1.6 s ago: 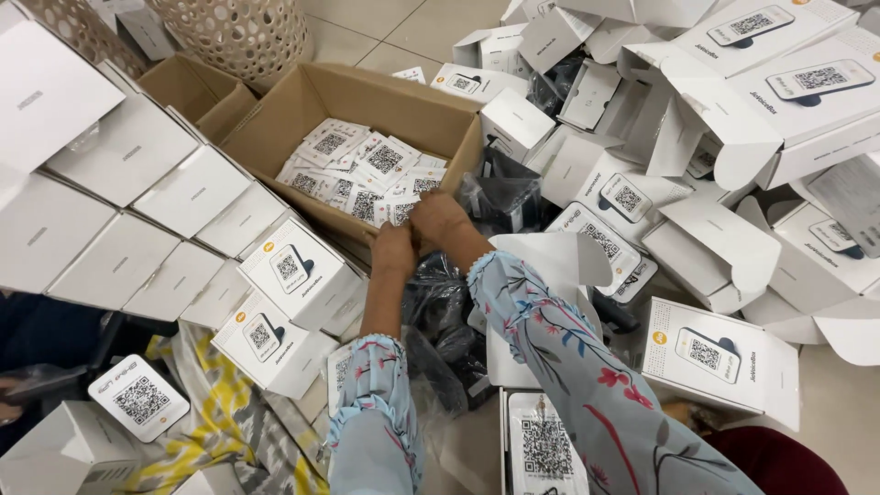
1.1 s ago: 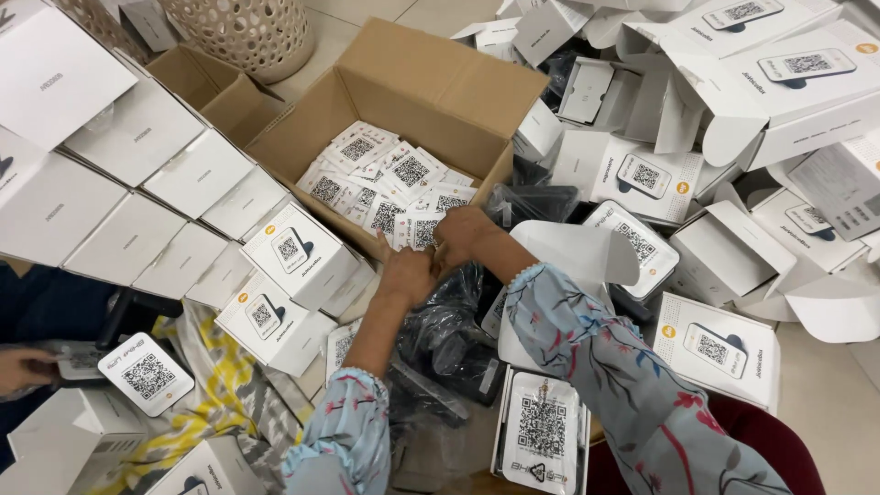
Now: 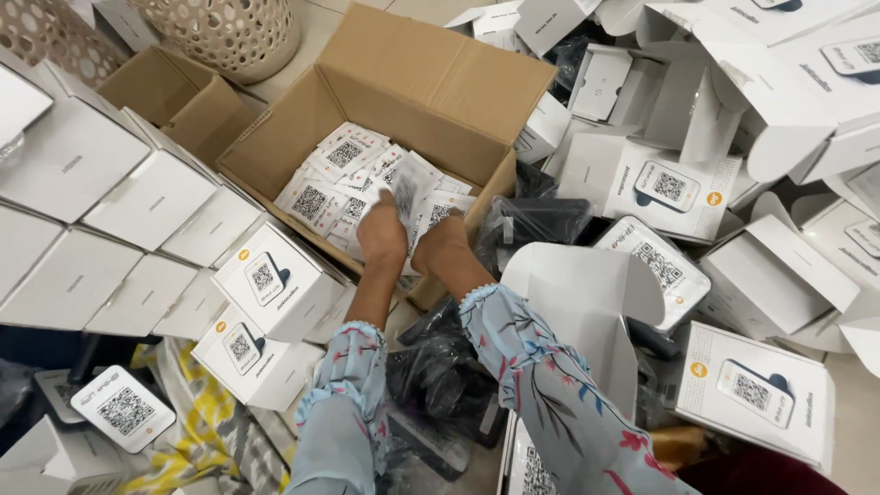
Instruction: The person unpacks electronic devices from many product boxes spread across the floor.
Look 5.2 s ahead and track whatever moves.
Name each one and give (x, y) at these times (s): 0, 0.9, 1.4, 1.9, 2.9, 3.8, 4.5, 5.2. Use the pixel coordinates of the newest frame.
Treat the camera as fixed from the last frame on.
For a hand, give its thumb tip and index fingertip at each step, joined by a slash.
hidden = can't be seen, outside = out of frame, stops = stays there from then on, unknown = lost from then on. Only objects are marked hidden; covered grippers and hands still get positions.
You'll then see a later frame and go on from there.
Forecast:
white product box: (564, 433) (564, 433) (564, 433) (581, 431) (584, 460) (574, 459) (582, 482) (557, 458)
QR code card: (407, 190) outside outside outside outside hidden hidden hidden
left hand: (387, 216)/(384, 200) (571, 490)/(559, 451) outside/(549, 463) (556, 433)/(530, 389) (548, 435)/(562, 416) (550, 450)/(536, 452) (540, 479)/(505, 461) (528, 489)/(513, 472)
right hand: (425, 260)/(432, 249) outside/(627, 470) outside/(597, 461) (684, 415)/(668, 409) (672, 441)/(635, 423) (631, 472)/(642, 454) (640, 475)/(669, 440) outside/(628, 451)

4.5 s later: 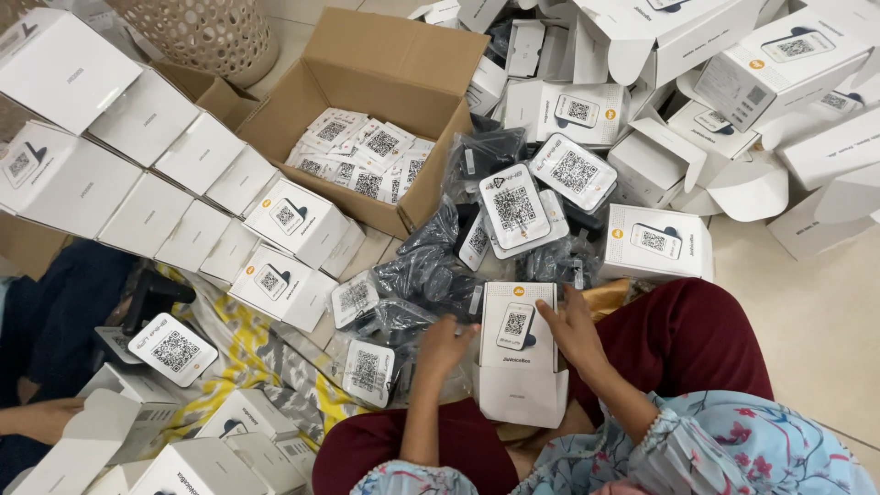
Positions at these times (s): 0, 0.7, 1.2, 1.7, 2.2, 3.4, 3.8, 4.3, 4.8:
white product box: (520, 346) (494, 318) (495, 301) (511, 320) (513, 326) (509, 314) (506, 315) (510, 316) (510, 322)
left hand: (479, 326)/(457, 328) (459, 302)/(454, 310) (430, 288)/(455, 295) (454, 308)/(482, 295) (447, 300)/(485, 306) (456, 308)/(477, 301) (459, 309)/(472, 297) (453, 296)/(478, 292) (471, 302)/(486, 305)
right hand: (540, 300)/(563, 284) (535, 289)/(527, 280) (527, 271)/(521, 263) (525, 280)/(514, 267) (535, 302)/(529, 290) (531, 302)/(528, 280) (520, 317)/(536, 272) (565, 291)/(538, 272) (550, 277)/(520, 278)

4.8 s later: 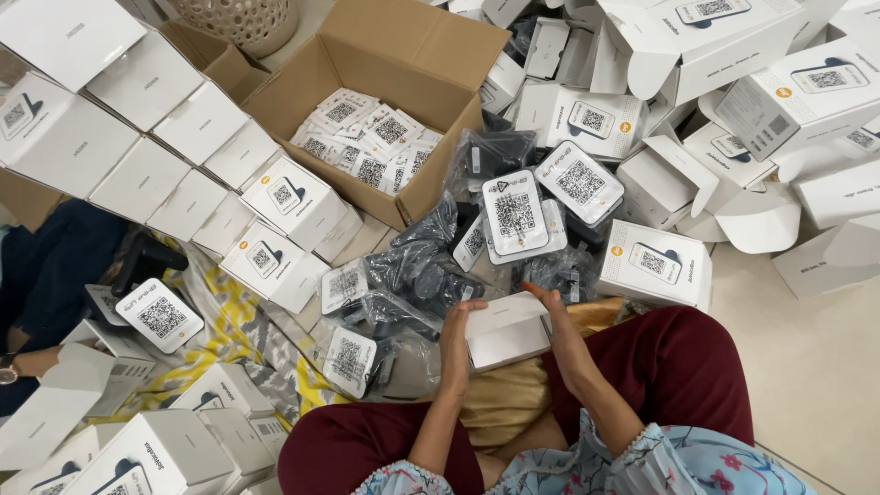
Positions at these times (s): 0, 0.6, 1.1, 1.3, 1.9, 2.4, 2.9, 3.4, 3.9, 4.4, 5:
white product box: (507, 331) (506, 321) (505, 329) (505, 327) (498, 324) (504, 336) (456, 307) (285, 314) (234, 256) (230, 271) (266, 285)
left hand: (469, 306)/(485, 310) (448, 296)/(479, 291) (475, 321)/(486, 302) (477, 326)/(484, 300) (476, 308)/(479, 305) (481, 312)/(472, 313) (433, 290)/(425, 278) (272, 301)/(257, 287) (269, 282)/(216, 268) (222, 296)/(241, 293) (231, 246)/(228, 247)
right hand: (554, 290)/(522, 287) (554, 270)/(525, 265) (536, 300)/(517, 300) (534, 320)/(520, 287) (504, 294)/(512, 297) (527, 301)/(522, 302) (498, 298)/(506, 264) (307, 354)/(326, 285) (281, 283)/(268, 236) (270, 306)/(254, 279) (288, 306)/(302, 317)

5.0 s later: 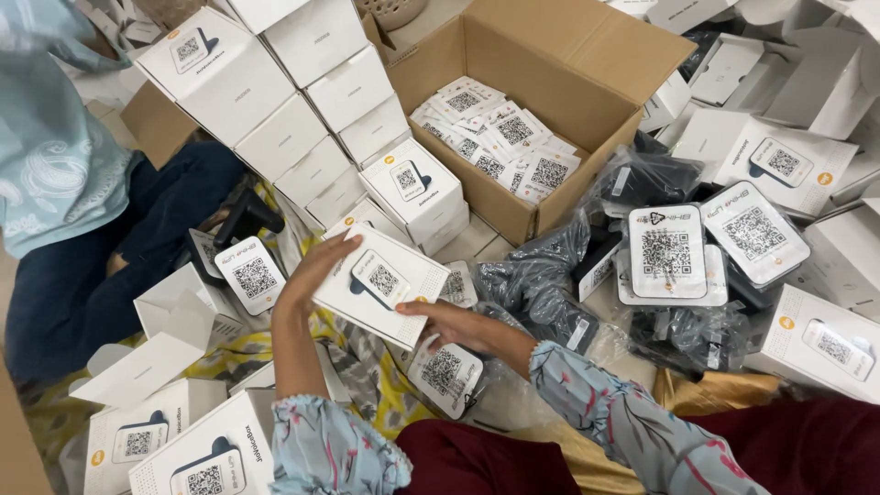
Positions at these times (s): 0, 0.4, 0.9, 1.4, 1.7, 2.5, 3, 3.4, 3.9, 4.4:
white product box: (381, 285) (342, 219) (355, 221) (347, 247) stops
white product box: (220, 451) (220, 451) (220, 451) (220, 451) (217, 449) (208, 444) (216, 437) (290, 366) (611, 414) (624, 420)
left hand: (354, 238)/(343, 236) (370, 242)/(349, 217) (351, 270)/(366, 229) (549, 269)/(558, 236) (644, 322)/(655, 296) (317, 411)/(287, 366) (245, 402)/(201, 370) (330, 342)/(304, 286) (573, 344)/(586, 360) (586, 386)/(568, 352)
right hand: (400, 311)/(399, 321) (371, 256)/(357, 255) (394, 280)/(394, 268) (575, 274)/(574, 251) (708, 321)/(709, 298) (361, 426)/(359, 384) (270, 474)/(214, 360) (355, 398)/(310, 286) (696, 428)/(615, 319) (633, 429)/(630, 355)

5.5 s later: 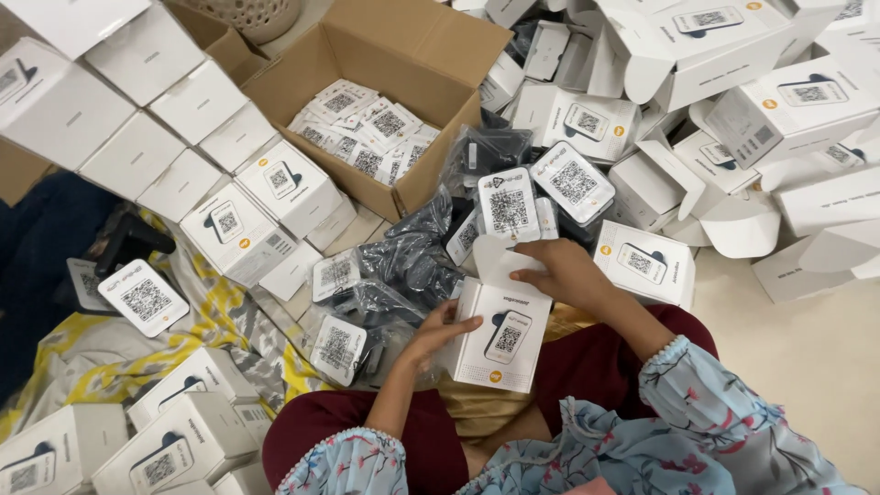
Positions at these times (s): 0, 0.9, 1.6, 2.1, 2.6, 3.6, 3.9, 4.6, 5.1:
white product box: (502, 330) (500, 326) (492, 341) (565, 279) (488, 304) (478, 322) (479, 326) (481, 328) (480, 320)
left hand: (480, 324)/(460, 303) (465, 305)/(471, 300) (463, 297)/(470, 305) (322, 255)/(364, 252) (438, 286)/(427, 271) (479, 350)/(442, 299) (472, 355)/(443, 305) (475, 354)/(442, 304) (472, 349)/(473, 318)
right hand: (514, 280)/(514, 255) (492, 300)/(492, 289) (496, 272)/(485, 258) (594, 250)/(591, 233) (516, 341)/(530, 326) (493, 345)/(509, 288) (488, 353)/(505, 290) (492, 373)/(484, 293) (507, 341)/(478, 308)

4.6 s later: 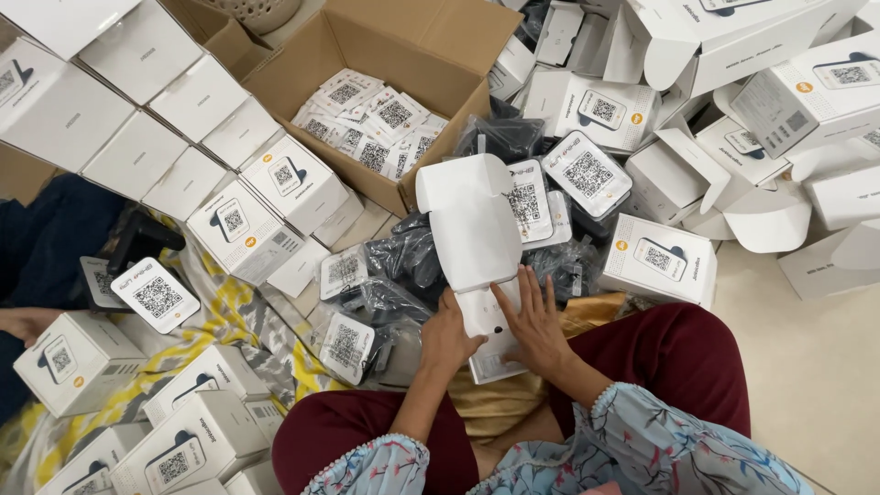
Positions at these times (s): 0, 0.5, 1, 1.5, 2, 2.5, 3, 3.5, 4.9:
white product box: (492, 316) (492, 308) (495, 308) (498, 307) (496, 307) (494, 307) (493, 304) (491, 305) (487, 295)
left hand: (487, 342)/(453, 292) (484, 337)/(484, 306) (486, 348)/(496, 296) (485, 336)/(493, 281) (482, 331)/(493, 279) (482, 331)/(489, 277) (506, 359)/(498, 287) (490, 347)/(502, 299) (481, 317)/(490, 272)
right hand: (504, 361)/(496, 281) (519, 329)/(490, 297) (540, 349)/(508, 304) (513, 363)/(493, 365) (493, 347)/(478, 340) (514, 344)/(503, 331) (532, 365)/(522, 362) (518, 338)/(520, 294) (531, 279)/(560, 266)

